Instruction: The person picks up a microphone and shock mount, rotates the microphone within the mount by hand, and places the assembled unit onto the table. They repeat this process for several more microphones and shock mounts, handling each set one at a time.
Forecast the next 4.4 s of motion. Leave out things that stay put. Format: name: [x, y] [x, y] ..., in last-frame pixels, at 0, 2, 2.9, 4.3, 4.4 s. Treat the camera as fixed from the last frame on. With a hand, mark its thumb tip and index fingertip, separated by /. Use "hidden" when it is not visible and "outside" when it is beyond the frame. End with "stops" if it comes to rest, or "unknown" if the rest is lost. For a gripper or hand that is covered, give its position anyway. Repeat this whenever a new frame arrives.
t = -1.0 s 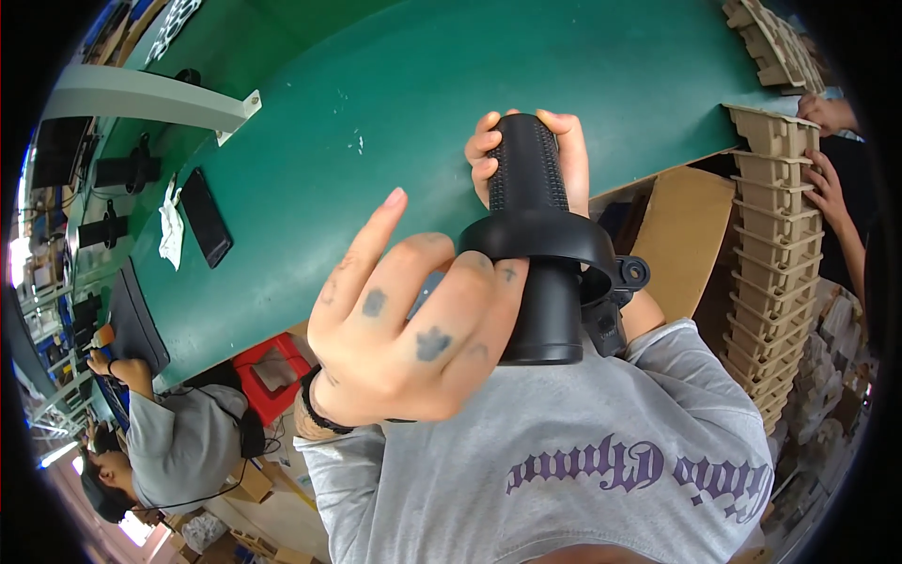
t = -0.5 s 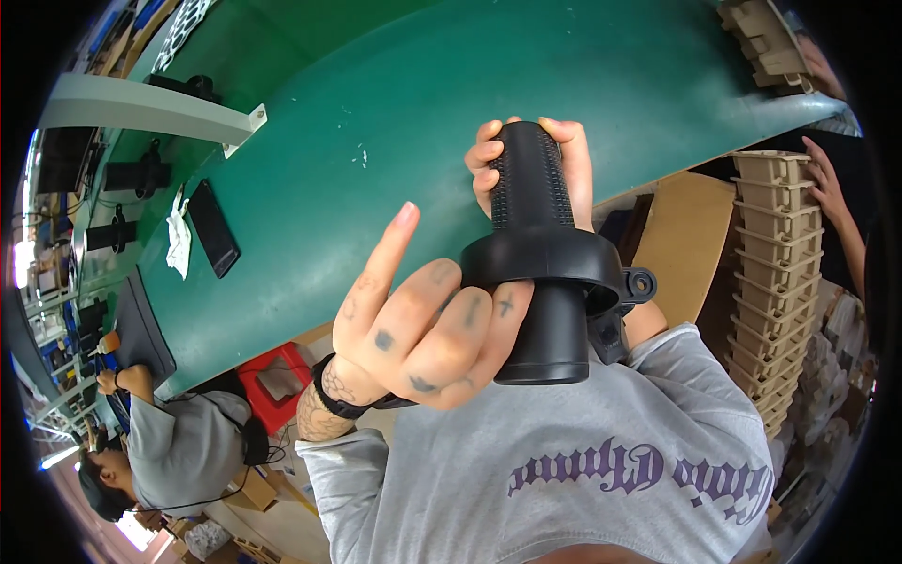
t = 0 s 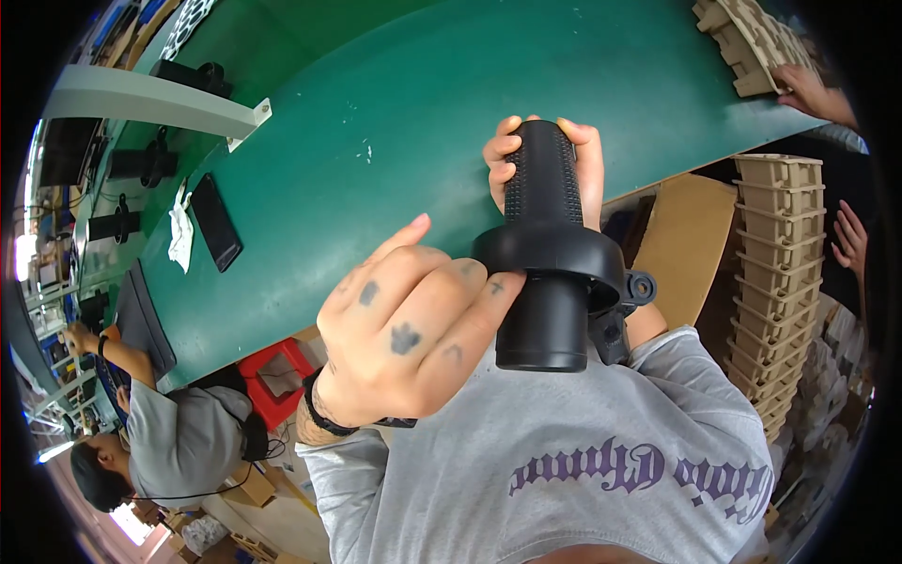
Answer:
black microphone with shock mount: [547, 251] [548, 281] [562, 266] stops
left hand: [492, 290]/[493, 277] [564, 379]/[598, 364] [531, 360]/[537, 371] [564, 348]/[609, 359] [576, 361]/[610, 362]
right hand: [565, 119]/[539, 122] [531, 118]/[504, 114] [540, 113]/[521, 133] [597, 109]/[576, 121] [594, 107]/[573, 115]

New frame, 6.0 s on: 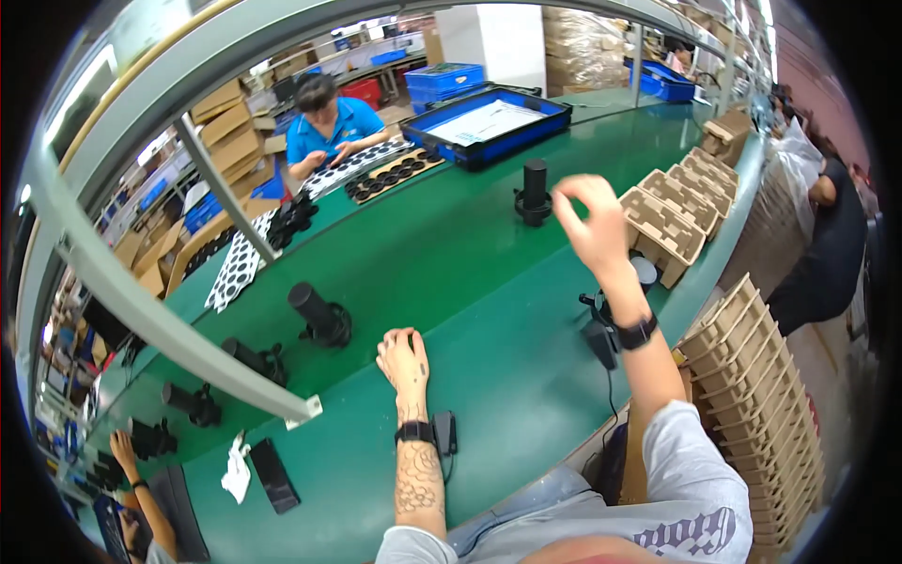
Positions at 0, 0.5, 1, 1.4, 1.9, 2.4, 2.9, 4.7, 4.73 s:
black microphone with shock mount: [533, 195] [554, 203] [426, 291] [417, 292] [465, 386] [509, 418] [499, 414] [541, 420] [539, 421]
black microphone with shock mount: [321, 316] [321, 316] [321, 316] [333, 292] [360, 348] [366, 359] [354, 357] [411, 367] [412, 369]
left hand: [414, 333]/[410, 331] [410, 336]/[412, 333] [408, 332]/[410, 329] [410, 330]/[412, 326] [376, 397]/[293, 340] [436, 430]/[300, 393] [415, 415]/[299, 369] [471, 446]/[479, 450] [472, 448]/[480, 450]
right hand: [560, 199]/[564, 193] [544, 167]/[545, 159] [381, 265]/[318, 250] [372, 275]/[343, 250] [464, 319]/[450, 229] [456, 272]/[402, 241] [435, 259]/[400, 255] [459, 246]/[403, 258] [460, 244]/[404, 257]

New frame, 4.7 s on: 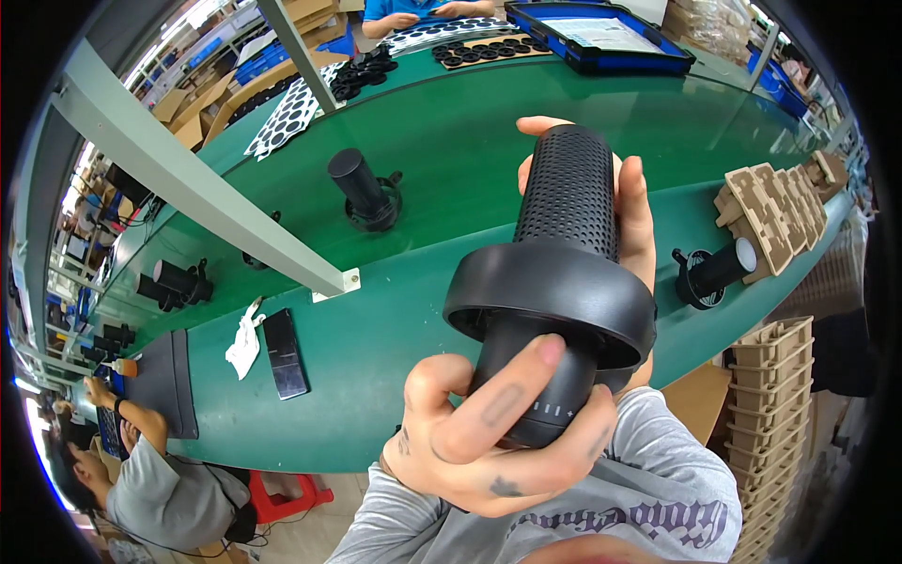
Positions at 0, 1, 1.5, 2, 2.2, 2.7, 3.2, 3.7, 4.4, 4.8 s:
black microphone with shock mount: [617, 375] [592, 300] [579, 267] [572, 271] [565, 274] [564, 275] [454, 223] [408, 198] [528, 187] [490, 211]
black microphone with shock mount: [554, 285] [565, 270] [690, 113] [657, 95] [639, 86] [624, 82] [649, 116] [621, 227] [632, 216] [650, 198]
left hand: [575, 402]/[592, 412] [580, 395]/[587, 403] [580, 387]/[502, 266] [566, 384]/[484, 291] [572, 381]/[484, 292] [579, 386]/[495, 299] [476, 342]/[380, 270] [478, 305]/[327, 278] [508, 294]/[460, 258] [523, 283]/[419, 189]
right hand: [636, 141]/[539, 129] [664, 154]/[545, 110] [705, 155]/[650, 114] [699, 146]/[635, 112] [689, 138]/[633, 114] [676, 135]/[615, 114] [732, 140]/[714, 116] [631, 184]/[641, 152] [554, 260]/[579, 211] [520, 288]/[549, 247]

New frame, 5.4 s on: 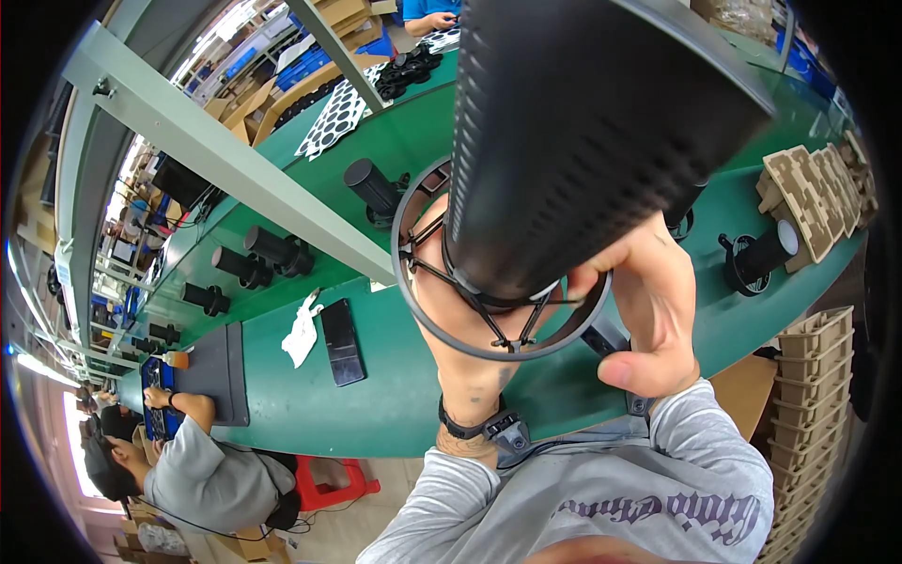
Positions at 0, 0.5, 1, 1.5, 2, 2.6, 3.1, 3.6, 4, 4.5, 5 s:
black microphone with shock mount: [536, 211] [542, 220] [583, 247] [623, 261] [631, 278] [651, 299] [659, 300] [651, 296] [598, 262] [582, 244] [567, 262]
black microphone with shock mount: [556, 140] [556, 140] [556, 140] [556, 140] [556, 140] [556, 140] [556, 140] [556, 140] [556, 140] [556, 140] [607, 142]
left hand: [571, 270]/[466, 171] [560, 293]/[484, 209] [587, 337]/[543, 268] [617, 365]/[651, 366] [640, 400]/[643, 420] [660, 415]/[651, 427] [673, 423]/[673, 432] [655, 425]/[655, 431] [407, 561]/[442, 517] [445, 538]/[448, 513] [422, 526]/[420, 519]
right hand: [582, 342]/[588, 244] [689, 177]/[629, 104] [650, 127]/[604, 127] [672, 124]/[632, 126] [668, 124]/[628, 132] [700, 140]/[691, 193] [696, 151]/[663, 160] [702, 158]/[675, 158] [575, 222]/[567, 203] [573, 216]/[574, 198] [586, 103]/[602, 87]

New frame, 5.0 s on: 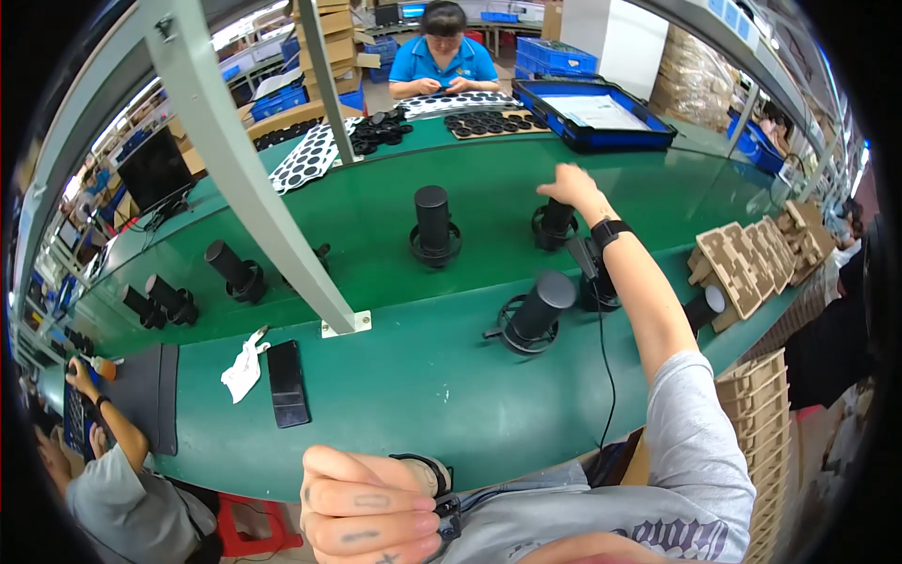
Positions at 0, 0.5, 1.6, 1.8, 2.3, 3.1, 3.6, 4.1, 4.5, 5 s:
black microphone with shock mount: [555, 221] [495, 231] [595, 390] [604, 384] [609, 372] [625, 381] [632, 381] [640, 366] [573, 276] [677, 313]
black microphone with shock mount: [434, 227] [434, 227] [551, 302] [549, 304] [539, 304] [564, 305] [575, 312] [582, 315] [590, 322] [594, 292]
left hand: [428, 544]/[422, 539] outside/[381, 554] [583, 400]/[466, 300] [583, 407]/[458, 313] [567, 398]/[482, 312] [568, 402]/[543, 330] [543, 399]/[596, 376] [596, 413]/[624, 419] [602, 412]/[619, 425] [606, 404]/[646, 408]
right hand: [540, 186]/[556, 172] [469, 207]/[420, 173] [610, 268]/[586, 189] [621, 264]/[579, 184] [620, 241]/[549, 196] [639, 231]/[562, 192] [650, 225]/[568, 189] [649, 222]/[571, 193] [658, 240]/[569, 193] [663, 213]/[596, 175]

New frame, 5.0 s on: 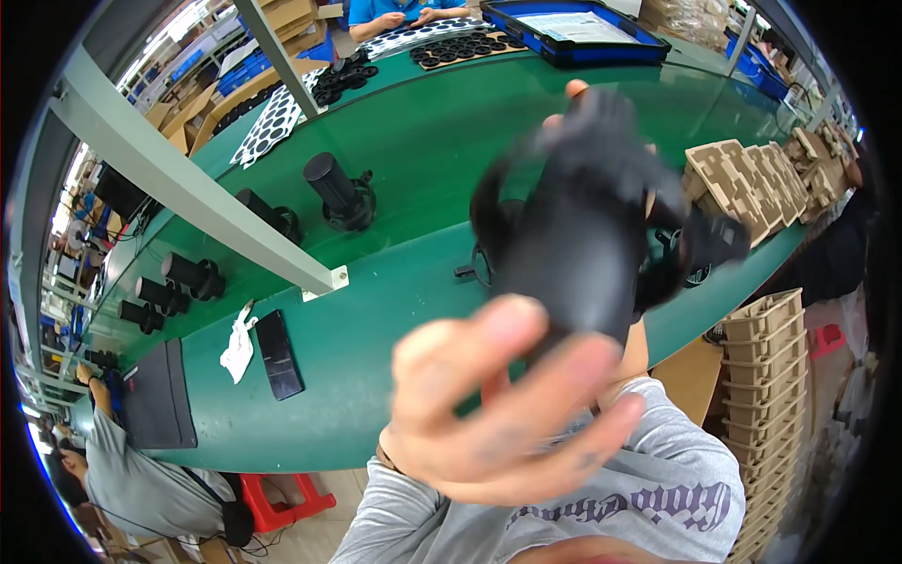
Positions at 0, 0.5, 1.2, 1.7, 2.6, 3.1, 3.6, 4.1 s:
black microphone with shock mount: [676, 261] [584, 253] [577, 248] [580, 254] [437, 198] [471, 190] [501, 200] [471, 209]
black microphone with shock mount: [581, 226] [649, 73] [643, 71] [655, 78] [611, 208] [600, 230] stops
left hand: [580, 376]/[619, 399] [590, 364]/[525, 254] [545, 347]/[526, 265] [532, 364]/[568, 303] [477, 292]/[332, 266] [485, 263]/[385, 268] [476, 250]/[400, 235] [504, 266]/[432, 197]
right hand: [658, 131]/[571, 88] [687, 135]/[623, 104] [684, 134]/[630, 100] [687, 130]/[634, 102] [614, 205]/[626, 160] [670, 327]/[637, 217] [508, 341]/[550, 235] [514, 318]/[522, 275]

